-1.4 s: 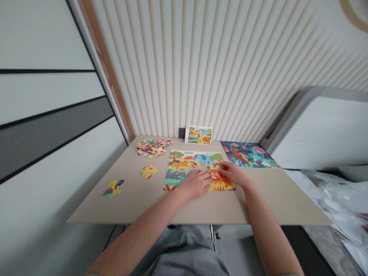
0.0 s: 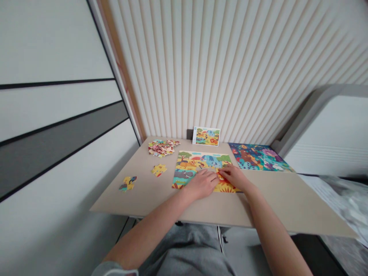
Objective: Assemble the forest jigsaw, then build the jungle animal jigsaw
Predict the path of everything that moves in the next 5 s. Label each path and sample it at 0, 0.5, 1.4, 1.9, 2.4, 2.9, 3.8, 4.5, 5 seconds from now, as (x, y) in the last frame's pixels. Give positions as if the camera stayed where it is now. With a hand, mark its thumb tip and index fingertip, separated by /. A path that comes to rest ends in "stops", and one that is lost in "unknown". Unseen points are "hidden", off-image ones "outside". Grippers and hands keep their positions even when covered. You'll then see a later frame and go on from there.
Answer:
yellow puzzle piece: (159, 170) (160, 170) (212, 164) (212, 169) (211, 173) stops
left hand: (215, 184)/(219, 182) (160, 173)/(159, 168) (207, 165)/(207, 163) (205, 171)/(208, 164) (204, 172)/(209, 166) (208, 177)/(208, 169) (176, 183)/(179, 175) (137, 183)/(136, 179) (139, 180)/(135, 177)

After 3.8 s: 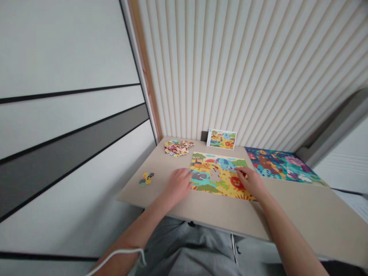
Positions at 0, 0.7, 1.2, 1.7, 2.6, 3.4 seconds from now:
yellow and blue explorer puzzle piece: (147, 179) (150, 176) (152, 178) (212, 167) (216, 172) (327, 187)
left hand: (190, 183)/(193, 176) (153, 179)/(153, 175) (156, 176)/(152, 174) (213, 164)/(211, 163) (214, 178)/(216, 173) (216, 182)/(219, 170)
right hand: (237, 172)/(233, 171) (236, 173)/(232, 172) (236, 172)/(232, 171) (236, 173)/(232, 172) (236, 173)/(231, 172) (225, 179)/(225, 168)

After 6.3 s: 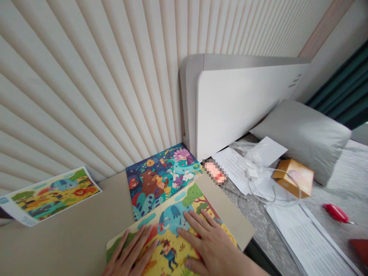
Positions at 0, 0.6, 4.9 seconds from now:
jungle animal jigsaw puzzle: (173, 251) (180, 244) hidden
left hand: (148, 271)/(161, 245) (162, 270)/(170, 233) unknown
right hand: (189, 269)/(179, 233) (197, 258)/(186, 224) (224, 172)/(218, 170)

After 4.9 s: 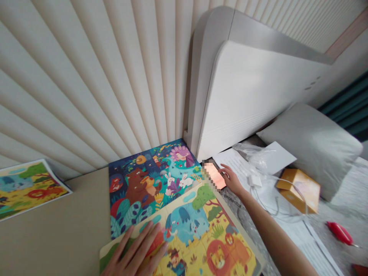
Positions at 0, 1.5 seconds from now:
right hand: (225, 176)/(219, 173) (216, 241)/(221, 211)

